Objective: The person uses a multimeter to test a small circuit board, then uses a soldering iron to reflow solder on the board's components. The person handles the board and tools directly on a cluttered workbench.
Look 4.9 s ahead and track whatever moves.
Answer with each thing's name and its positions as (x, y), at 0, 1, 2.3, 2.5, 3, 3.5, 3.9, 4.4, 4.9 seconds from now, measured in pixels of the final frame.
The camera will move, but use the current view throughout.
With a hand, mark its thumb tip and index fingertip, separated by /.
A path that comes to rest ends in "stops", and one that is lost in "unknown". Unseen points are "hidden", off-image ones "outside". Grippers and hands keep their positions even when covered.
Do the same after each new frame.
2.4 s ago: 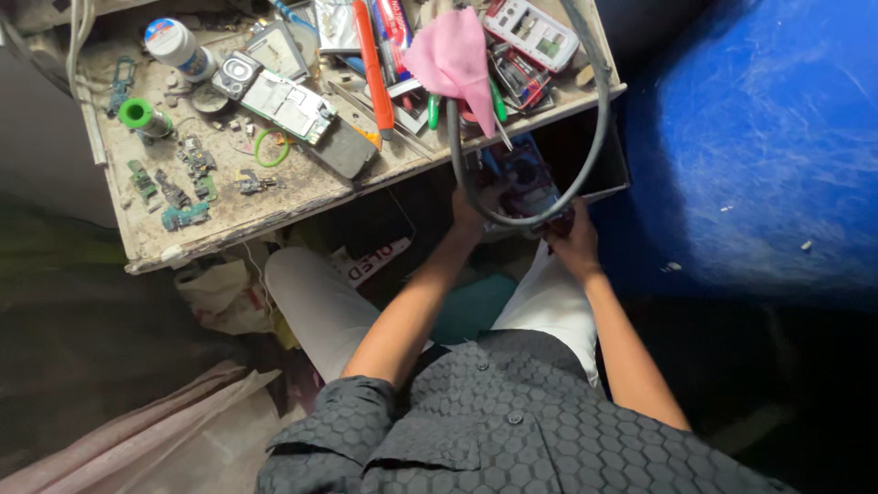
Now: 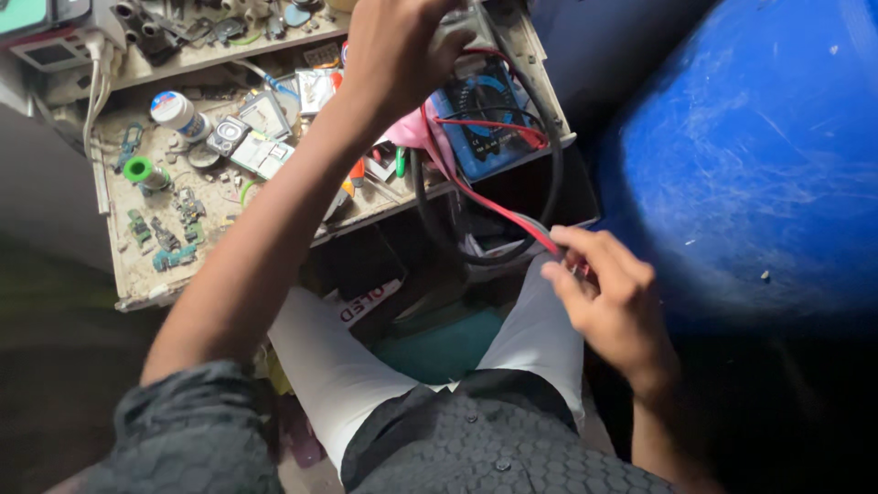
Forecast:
blue digital multimeter: (483, 110) (471, 101) (475, 97) (473, 86) (470, 92) (472, 91) (473, 89) (465, 89) (460, 88)
red test probe: (576, 266) hidden hidden (573, 12) (582, 28) (572, 32) (562, 22) (551, 16) (550, 9)
black test probe: hidden hidden hidden hidden (602, 51) (598, 58) (588, 49) (579, 41) hidden
left hand: (466, 35)/(453, 10) (471, 181)/(421, 43) (477, 179)/(444, 47) (475, 178)/(441, 45) (483, 181)/(442, 45) (480, 180)/(441, 46) (481, 179)/(441, 47) (476, 180)/(437, 47) (472, 179)/(435, 53)
right hand: (548, 269)/(559, 237) (478, 114)/(490, 86) (506, 104)/(493, 90) (484, 115)/(484, 90) (487, 116)/(493, 90) (493, 109)/(482, 96) (496, 100)/(479, 94) stops

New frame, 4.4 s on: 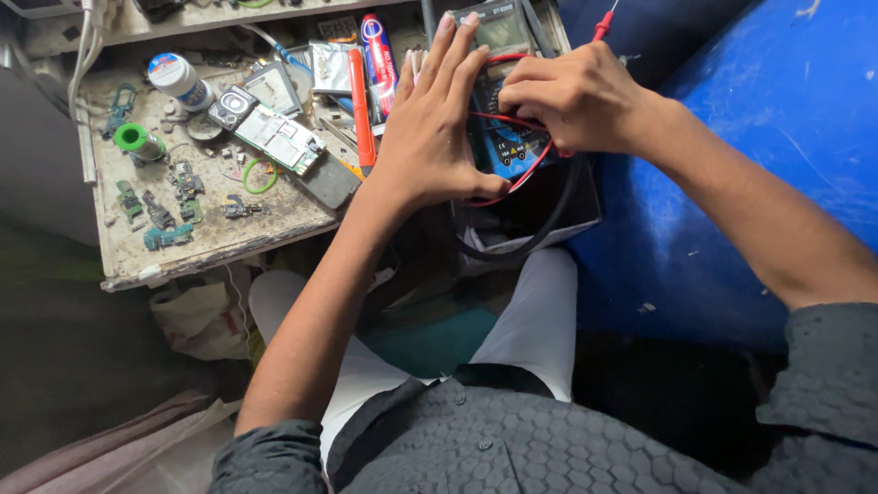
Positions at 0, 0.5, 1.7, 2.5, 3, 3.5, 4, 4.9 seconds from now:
red test probe: (602, 29) (602, 22) (462, 172) (392, 196) (297, 211) (384, 124) (353, 147) (329, 172)
black test probe: (627, 59) hidden (517, 175) (464, 138) (625, 76) (368, 195) (279, 198) (292, 212)
left hand: (501, 187)/(480, 47) (497, 186)/(478, 52) (479, 196)/(492, 208) (402, 194)/(413, 177) (297, 213)/(319, 191) (360, 177)/(389, 159) (291, 211)/(290, 195) (296, 228)/(282, 201)
right hand: (526, 108)/(511, 99) (524, 109)/(510, 99) (459, 269)/(453, 270) (483, 182)/(485, 155) (644, 103)/(640, 60) (391, 212)/(404, 200) (379, 156)/(362, 137) (341, 169)/(340, 161)

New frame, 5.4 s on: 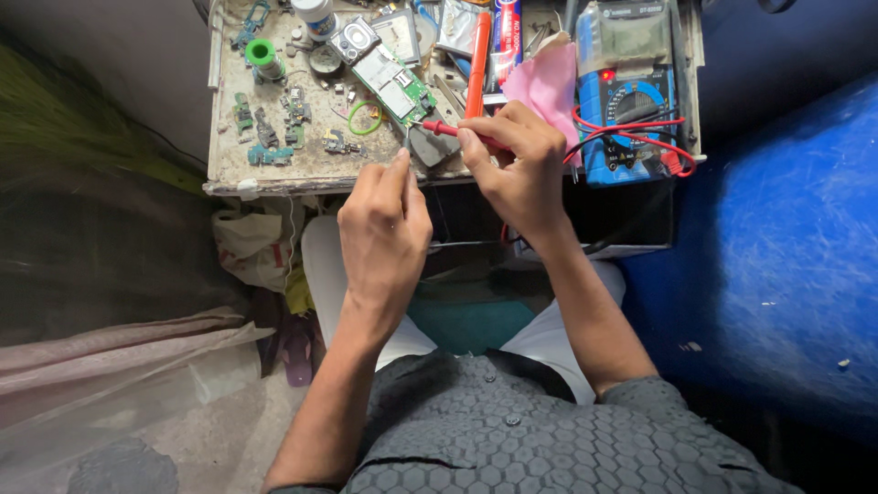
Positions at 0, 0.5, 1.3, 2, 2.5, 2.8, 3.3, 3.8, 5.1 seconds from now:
black test probe: (407, 151) (407, 149) (407, 144) (408, 142) (409, 141) (408, 140) (408, 139) (408, 140) (417, 133)

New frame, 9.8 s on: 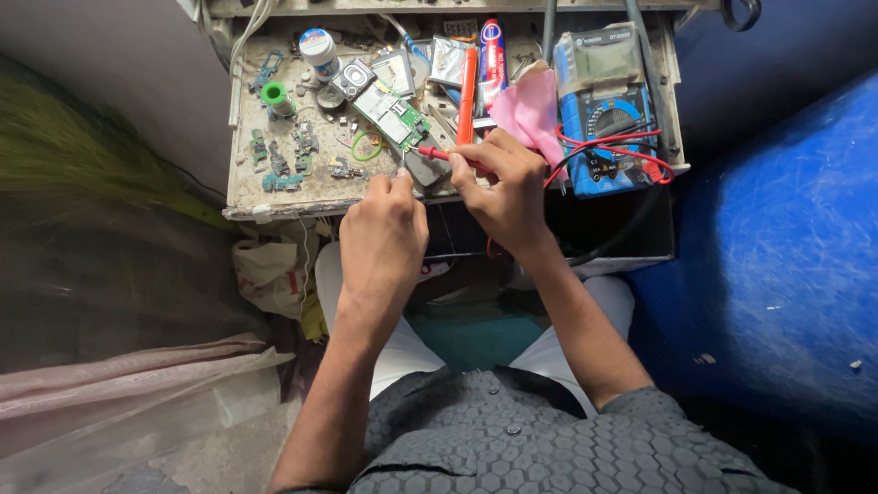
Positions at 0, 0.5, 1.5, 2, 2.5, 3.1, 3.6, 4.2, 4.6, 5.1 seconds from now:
red test probe: (442, 155) (443, 152) (445, 154) (445, 153) (446, 154) (444, 152) (444, 153) (445, 154) (447, 153) (464, 118)
right hand: (456, 156)/(457, 151) (459, 153)/(460, 148) (457, 157)/(459, 151) (458, 155)/(460, 150) (458, 155)/(460, 152) (457, 155)/(459, 151) (456, 155)/(460, 151) (456, 154)/(460, 150) (457, 154)/(461, 151) (478, 130)/(477, 123)

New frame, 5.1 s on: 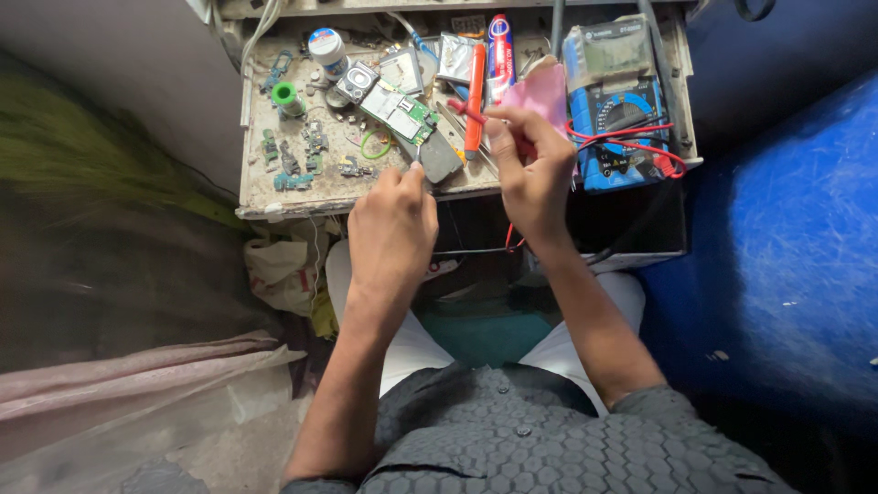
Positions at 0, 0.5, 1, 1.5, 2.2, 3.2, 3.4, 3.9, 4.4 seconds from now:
red test probe: (473, 114) (432, 61) (430, 66) (443, 90) (454, 87) (449, 72) (446, 70) (455, 92) (466, 84)
black test probe: (416, 162) (383, 169) (372, 196) (363, 155) (366, 151) (342, 136) (348, 141) (368, 128) (354, 112)
green phone circuit board: (394, 108) (394, 108) (402, 100) (428, 128) stops
left hand: (427, 188)/(419, 179) (393, 192)/(377, 159) (383, 204)/(365, 171) (374, 171)/(357, 134) (384, 146)/(382, 140) (357, 101)/(337, 68) (364, 108)/(343, 70) (382, 106)/(366, 91) (361, 107)/(374, 95)
right hand: (487, 125)/(487, 119) (412, 136)/(426, 78) (417, 138)/(423, 85) (439, 138)/(442, 104) (455, 93)/(459, 84) (446, 83)/(460, 66) (447, 83)/(464, 72) (461, 88)/(461, 86) (483, 66)/(482, 65)

